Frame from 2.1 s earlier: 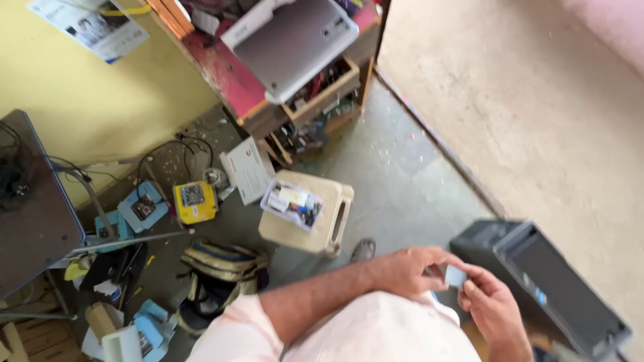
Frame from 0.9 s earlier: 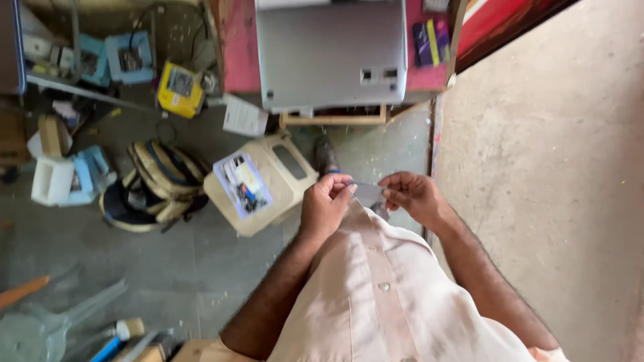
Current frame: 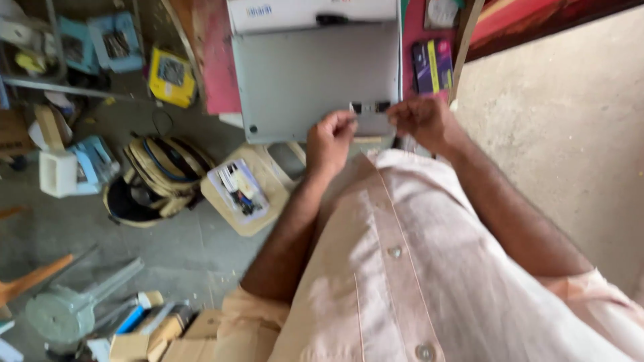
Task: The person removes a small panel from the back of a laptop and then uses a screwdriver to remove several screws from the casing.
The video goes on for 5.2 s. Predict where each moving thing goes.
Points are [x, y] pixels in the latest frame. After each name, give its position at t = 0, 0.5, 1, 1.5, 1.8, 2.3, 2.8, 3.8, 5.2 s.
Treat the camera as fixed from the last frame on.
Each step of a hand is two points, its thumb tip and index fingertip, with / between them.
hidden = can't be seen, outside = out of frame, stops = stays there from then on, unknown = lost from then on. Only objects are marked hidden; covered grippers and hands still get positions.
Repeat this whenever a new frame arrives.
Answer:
small grey laptop cover panel: [372, 123] [376, 116] [381, 128] [379, 143] [379, 135] [379, 113] [377, 114] [384, 110] [385, 104]
left hand: [354, 123]/[352, 115] [337, 134]/[330, 115] [356, 142]/[345, 120] [361, 143]/[360, 138] [362, 138]/[359, 131] [363, 115]/[360, 108] [361, 115]/[358, 109] [367, 109]/[363, 111] [369, 107]/[364, 106]
right hand: [395, 122]/[388, 115] [393, 114]/[390, 109] [401, 121]/[397, 119] [394, 147]/[395, 137] [396, 138]/[396, 131] [398, 109]/[398, 107] [395, 112]/[395, 107] [402, 116]/[411, 113] [406, 104]/[408, 104]

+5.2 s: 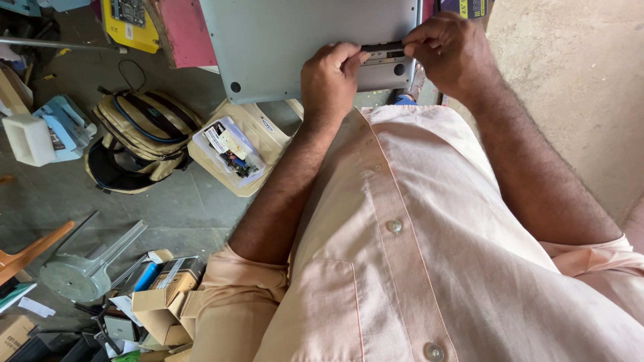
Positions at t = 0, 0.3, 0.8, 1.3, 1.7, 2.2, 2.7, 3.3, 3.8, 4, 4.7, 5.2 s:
left hand: [363, 52]/[356, 52] [364, 58]/[355, 56] [365, 60]/[355, 59] [368, 62]/[345, 63] [342, 94]/[325, 100] [295, 165]/[286, 167] [297, 163]/[289, 163] [296, 159]/[287, 159] [306, 155]/[297, 155] [308, 162]/[299, 162] [319, 174]/[310, 173] [322, 201]/[314, 204]
right hand: [408, 44]/[411, 44] [405, 57]/[408, 52] [408, 49]/[427, 26] [402, 49]/[428, 18] [403, 56]/[430, 14] [406, 51]/[426, 21] [408, 52]/[431, 18] [432, 94]/[442, 81] [451, 119]/[462, 112] [473, 148]/[484, 138] [466, 128]/[475, 115] [467, 116]/[473, 104]

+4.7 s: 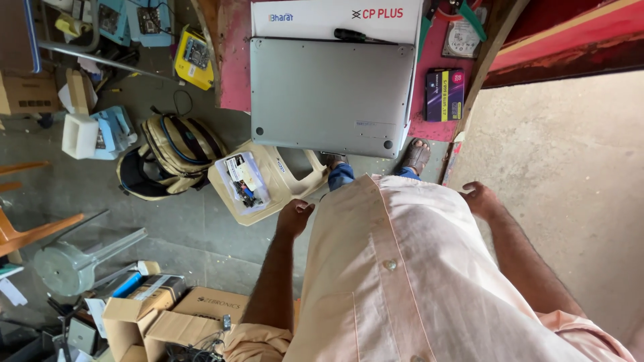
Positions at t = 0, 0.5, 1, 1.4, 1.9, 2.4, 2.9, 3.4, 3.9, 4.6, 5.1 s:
black and green screwdriver: [357, 36] [357, 36] [357, 36] [357, 36] [351, 1] [421, 41] [441, 163] [438, 165] [413, 169] [345, 145] [391, 123]
left hand: [314, 206]/[306, 205] [310, 234]/[303, 235] [289, 205]/[286, 211] [249, 163]/[248, 172] [208, 67]/[205, 66] [233, 52]/[234, 40] [235, 47]/[237, 40] [231, 43]/[233, 35] [209, 60]/[210, 57] [309, 149]/[314, 151] [313, 140]/[300, 119]
right hand: [455, 197]/[466, 187] [457, 186]/[465, 178] [455, 191]/[464, 184] [422, 88]/[426, 85] [326, 4]/outside [397, 21]/[382, 14] [420, 137]/[415, 122] [408, 157]/[406, 142] [391, 148]/[385, 134] [305, 149]/[305, 144] [367, 124]/[367, 121]

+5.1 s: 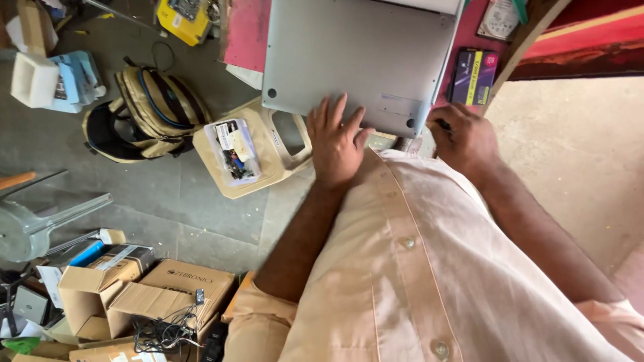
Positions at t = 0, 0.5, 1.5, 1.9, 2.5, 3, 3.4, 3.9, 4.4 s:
black and green screwdriver: [442, 124] [437, 118] [425, 105] [419, 104] [417, 103] [405, 106] stops
left hand: [370, 133]/[363, 109] [382, 136]/[380, 109] [382, 135]/[380, 108] stops
right hand: [433, 123]/[434, 119] [395, 111]/[394, 109] [413, 107]/[424, 96] [408, 106]/[417, 97] [405, 106]/[412, 97] [385, 113]/[405, 100] [404, 102]/[406, 90] [400, 102]/[396, 79] [403, 98]/[393, 82]

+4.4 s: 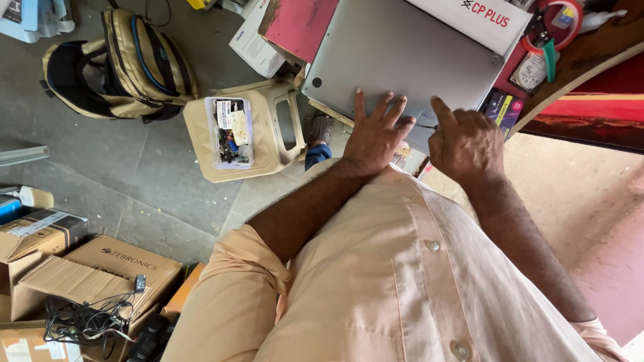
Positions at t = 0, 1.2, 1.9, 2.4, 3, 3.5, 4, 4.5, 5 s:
black and green screwdriver: [436, 128] [439, 125] [444, 128] [517, 158] [500, 175] [486, 181] [468, 192] [463, 215] [463, 211]
left hand: [402, 136]/[410, 118] [404, 148]/[407, 106] [403, 144]/[405, 107] [403, 144]/[406, 116] [401, 129]/[405, 121] [284, 39]/[279, 36] outside outside outside
right hand: [446, 119]/[441, 101] [438, 113]/[442, 85] [437, 122]/[440, 96] [529, 151]/[530, 131] [511, 169]/[512, 153] [500, 178]/[498, 164] [480, 190]/[479, 181] [474, 214]/[475, 207] [473, 209]/[475, 203]

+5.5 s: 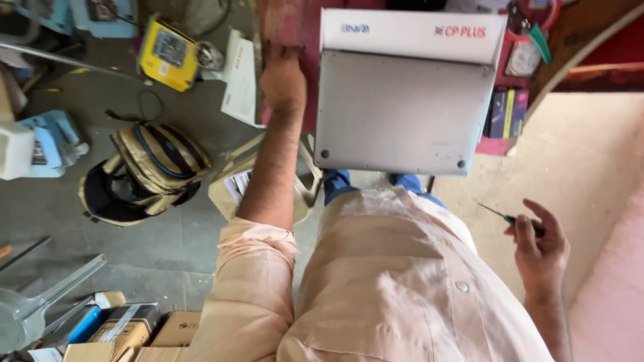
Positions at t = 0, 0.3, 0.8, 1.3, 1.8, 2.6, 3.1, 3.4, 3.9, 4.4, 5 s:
black and green screwdriver: [513, 221] [512, 221] [509, 225] [517, 211] [527, 180] [527, 192] [530, 191] [529, 190] [530, 191] [521, 192] [524, 190]
tiny screw: hidden hidden hidden hidden hidden [465, 171] [469, 171] [472, 171] [469, 172] [481, 176] [485, 172]
left hand: [295, 57]/[299, 50] [289, 57]/[294, 48] [294, 49]/[293, 50] [285, 82]/[280, 74] [404, 150]/[402, 142] [460, 170]/[456, 162] [465, 170]/[461, 163] [468, 169]/[464, 163] [464, 169]/[462, 163] [477, 177]/[484, 169] [476, 172]/[491, 154]
right hand: [521, 218]/[525, 203] [522, 218]/[525, 205] [517, 222]/[521, 209] [525, 208]/[525, 194] [538, 178]/[532, 163] [526, 201]/[531, 187] [528, 198]/[534, 186] [527, 197]/[533, 186] [528, 198]/[533, 186] [518, 198]/[520, 185] [522, 196]/[523, 185]

